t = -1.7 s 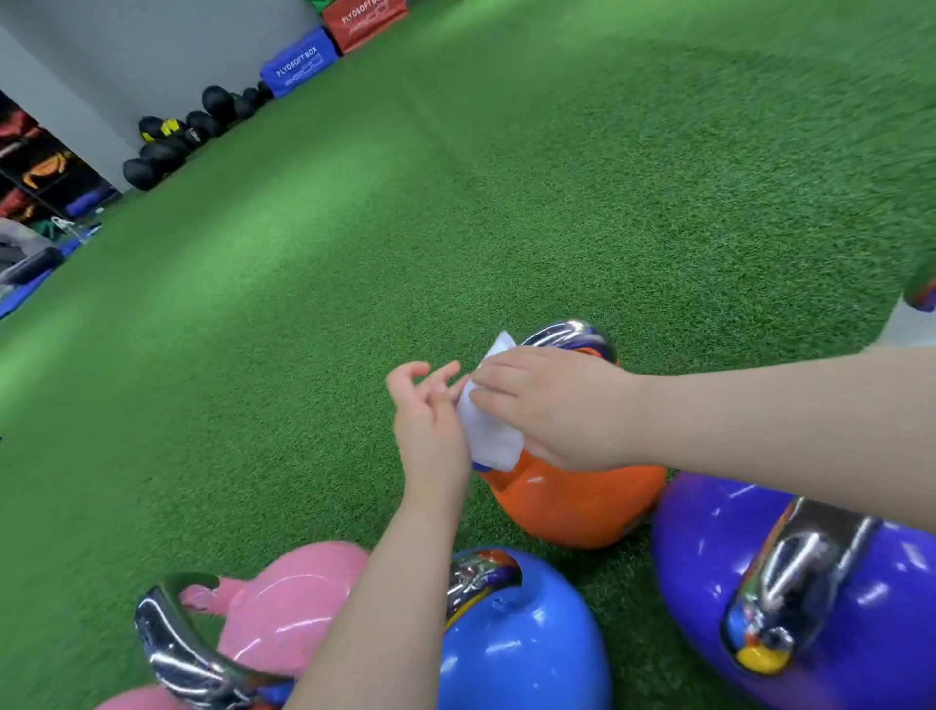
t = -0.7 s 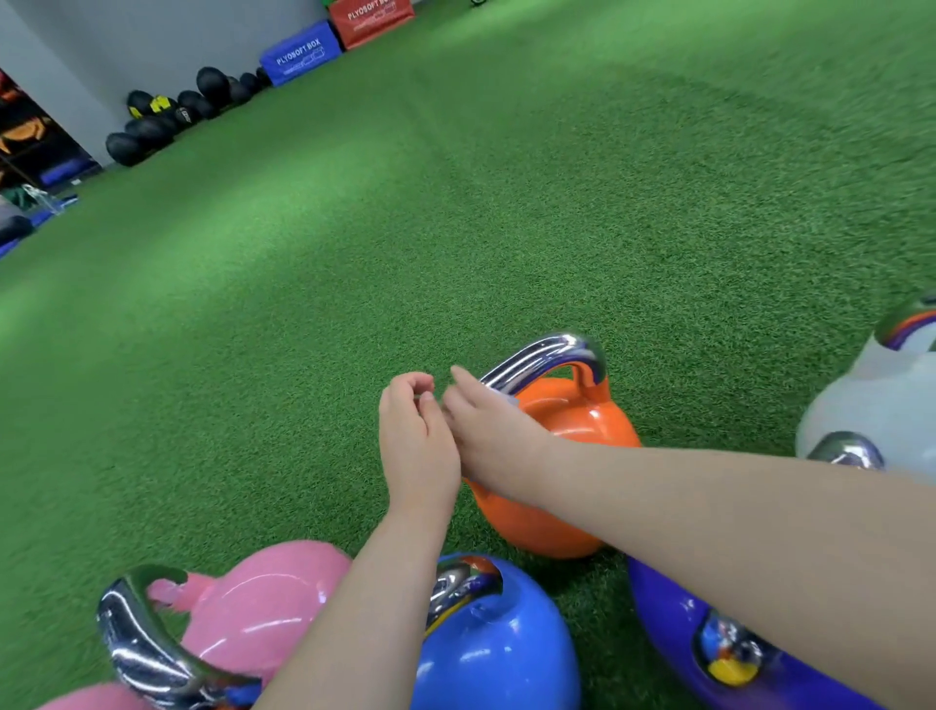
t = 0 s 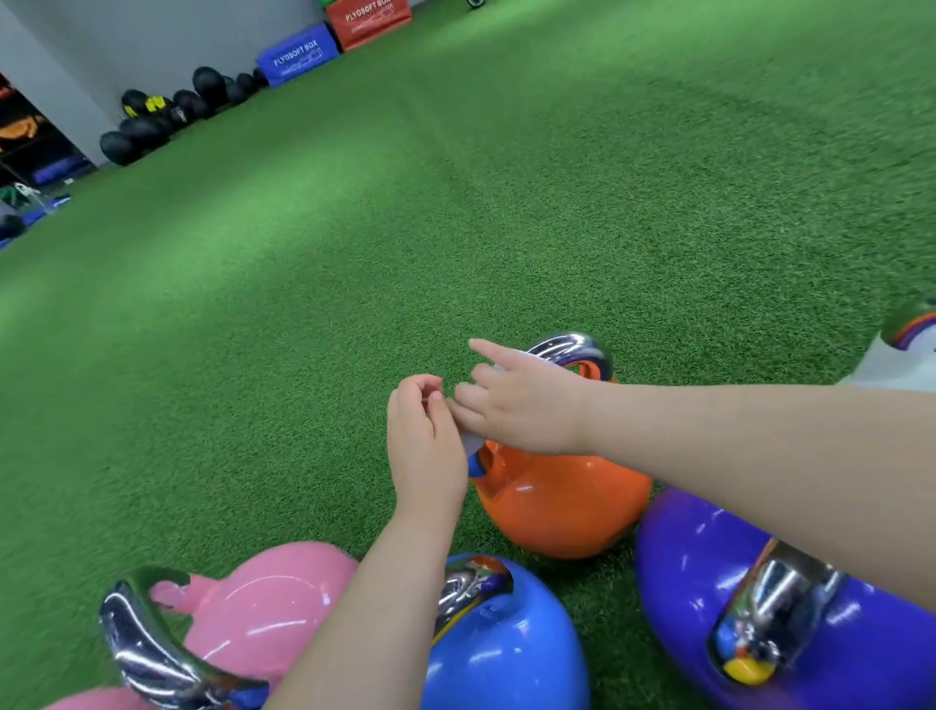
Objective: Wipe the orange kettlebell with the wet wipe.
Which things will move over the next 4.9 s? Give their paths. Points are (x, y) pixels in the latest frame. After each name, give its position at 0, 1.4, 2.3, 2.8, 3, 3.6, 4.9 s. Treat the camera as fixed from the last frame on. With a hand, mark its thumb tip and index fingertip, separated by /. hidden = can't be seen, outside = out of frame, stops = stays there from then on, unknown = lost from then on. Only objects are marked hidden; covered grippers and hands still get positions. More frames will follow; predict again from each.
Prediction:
white wet wipe: (472, 439) (539, 362) (562, 354) (558, 382) (559, 382) (557, 383) (520, 394)
orange kettlebell with chrome handle: (562, 466) (562, 466) (570, 454) (552, 467) (552, 466) (562, 457) (583, 519)
left hand: (429, 391)/(438, 379) (459, 386)/(470, 376) (465, 390)/(471, 435) (480, 386)/(482, 454) (479, 387)/(482, 451) (472, 387)/(482, 448) (518, 385)/(507, 371)
right hand: (480, 390)/(474, 392) (575, 358)/(552, 327) (569, 361)/(565, 339) (541, 385)/(556, 380) (542, 393)/(562, 394) (530, 400)/(539, 383) (558, 463)/(525, 385)

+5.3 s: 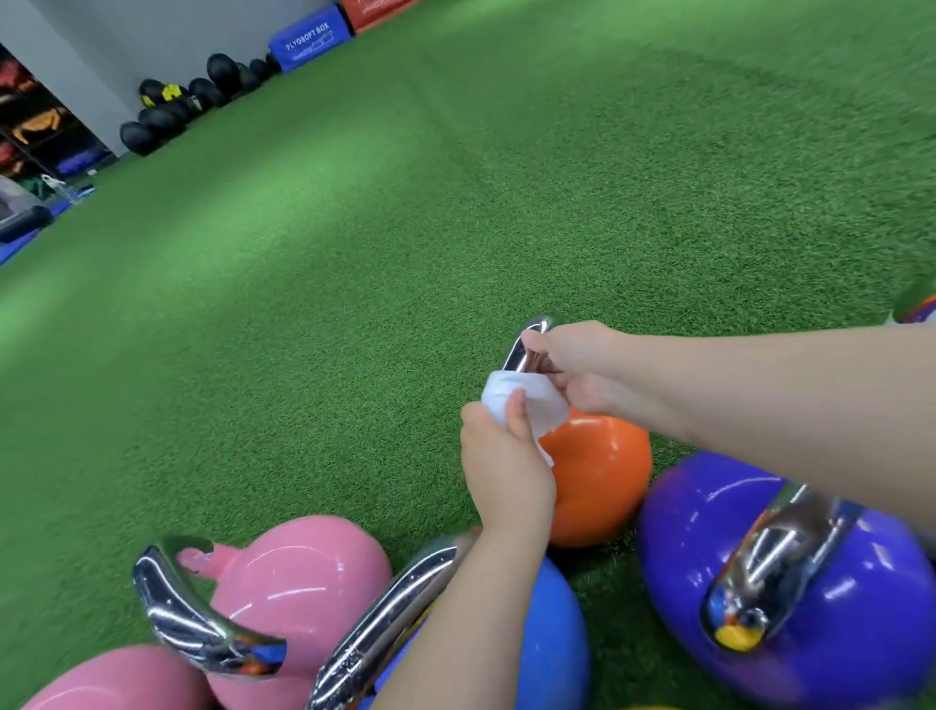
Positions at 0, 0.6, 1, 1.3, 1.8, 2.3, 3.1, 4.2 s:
white wet wipe: (565, 365) (629, 351) (556, 347) (575, 359) (589, 353) (544, 364) (600, 329) (594, 348)
orange kettlebell with chrome handle: (571, 447) (567, 401) (590, 426) (587, 428) (580, 434) (575, 440) (564, 437) (556, 443)

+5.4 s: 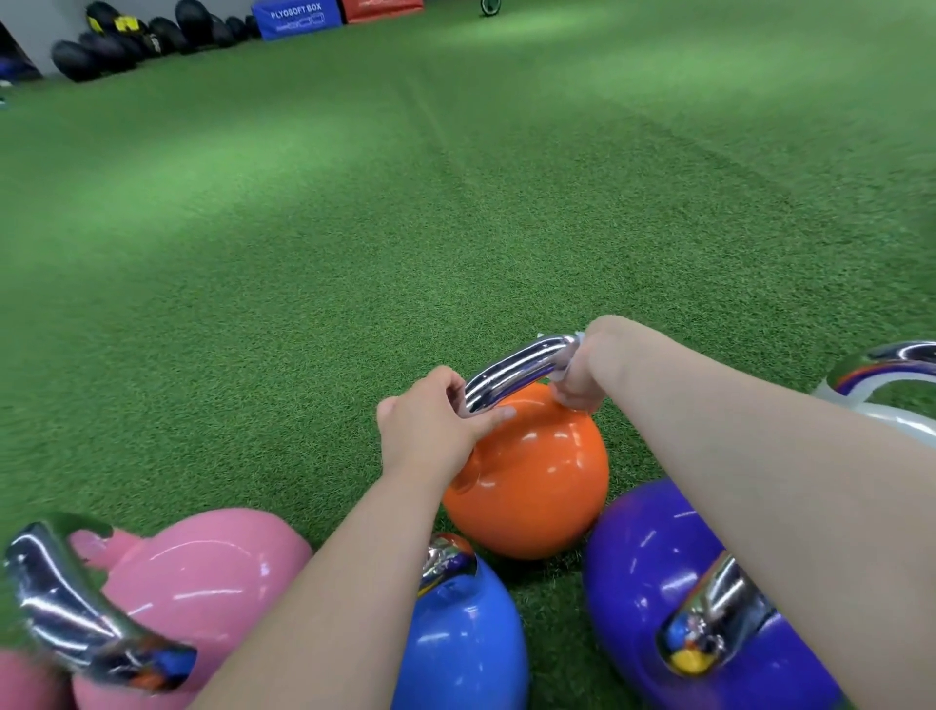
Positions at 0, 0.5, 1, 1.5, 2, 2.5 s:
white wet wipe: (570, 351) (560, 347) (548, 343) (537, 358) (486, 375) (453, 415)
orange kettlebell with chrome handle: (525, 457) (521, 461) (516, 466) (517, 463) (502, 476) (545, 440)
left hand: (520, 401)/(461, 408) (391, 342)/(421, 360) (397, 346)/(425, 370) (388, 349)/(422, 378) (377, 348)/(417, 378) (475, 483)/(453, 437)

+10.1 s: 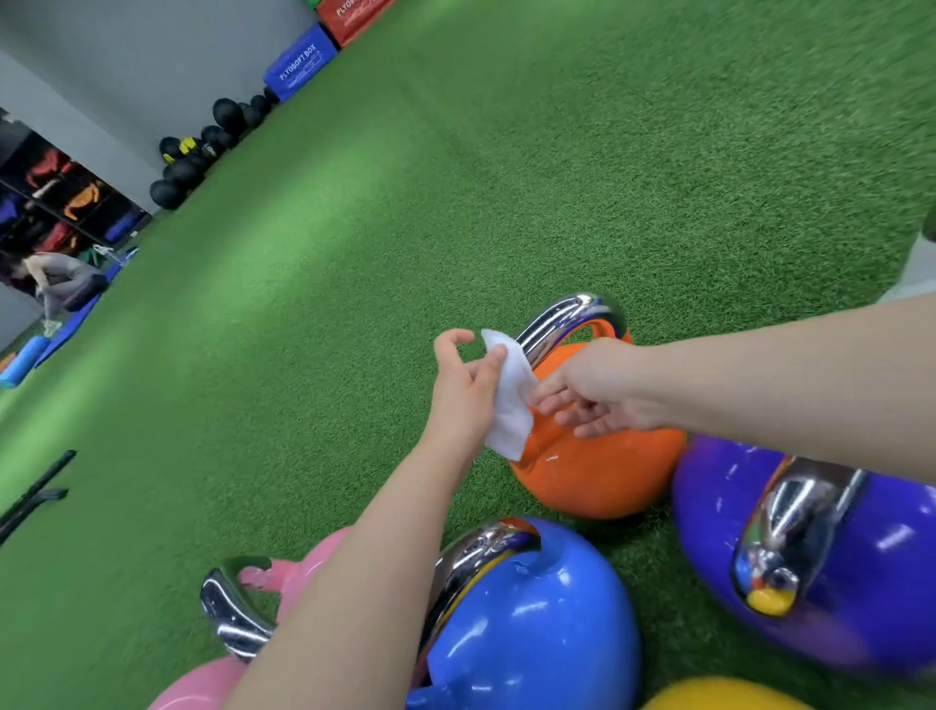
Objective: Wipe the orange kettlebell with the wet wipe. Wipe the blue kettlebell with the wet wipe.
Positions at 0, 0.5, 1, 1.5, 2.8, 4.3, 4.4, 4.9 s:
white wet wipe: (507, 395) (499, 418) (510, 393) (575, 336) (600, 305) (470, 489) (452, 514) (321, 663)
left hand: (495, 342)/(483, 330) (529, 422)/(516, 403) (543, 390)/(526, 386) (570, 352)/(528, 298) (469, 376)/(483, 369) (250, 550)/(278, 510) (249, 588)/(279, 545) (303, 658)/(341, 665)
right hand: (535, 397)/(527, 406) (541, 300)/(500, 307) (629, 262)/(592, 255) (560, 271)/(511, 255) (582, 330)/(580, 330) (459, 449)/(443, 480) (440, 498)/(428, 527) (323, 698)/(322, 702)

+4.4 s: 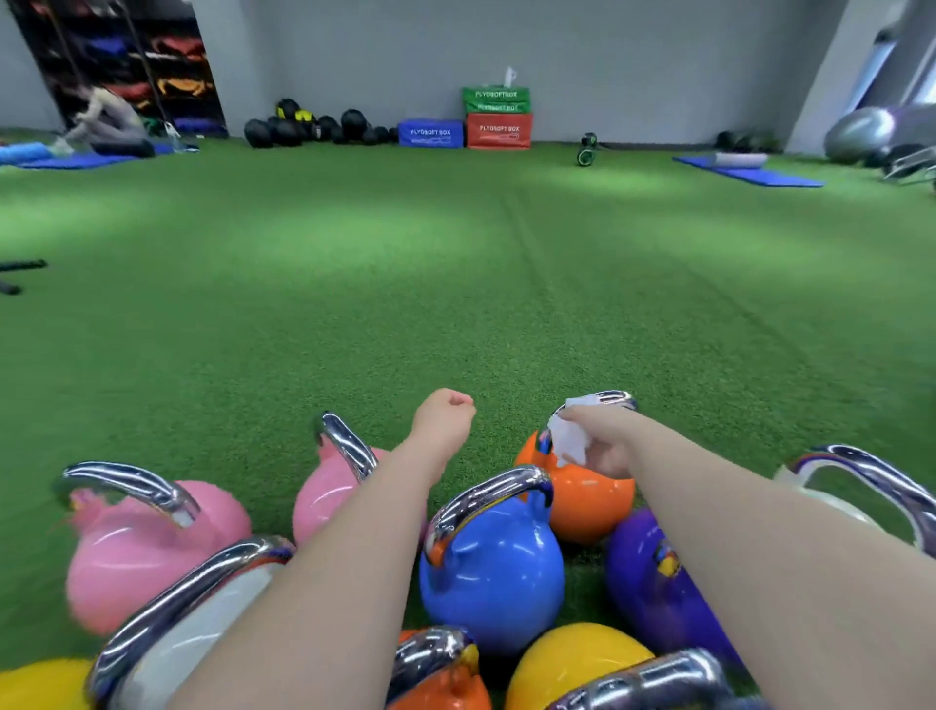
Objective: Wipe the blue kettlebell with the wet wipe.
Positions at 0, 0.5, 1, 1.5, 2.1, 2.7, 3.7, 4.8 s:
white wet wipe: (570, 432) (507, 448) (460, 493) (497, 493) (473, 509) (445, 531) (424, 551) (449, 587)
left hand: (466, 406)/(474, 400) (463, 455)/(474, 472) (434, 488)/(434, 462) (482, 484)/(487, 497) (473, 467)/(462, 495) (450, 498)/(463, 506) (436, 527)/(454, 522) (438, 587)/(443, 560)
right hand: (562, 425)/(561, 429) (490, 467)/(495, 465) (497, 504)/(459, 486) (509, 507)/(485, 485) (523, 519)/(503, 520) (504, 576)/(473, 529) (524, 581)/(470, 532) (524, 577)/(469, 528)

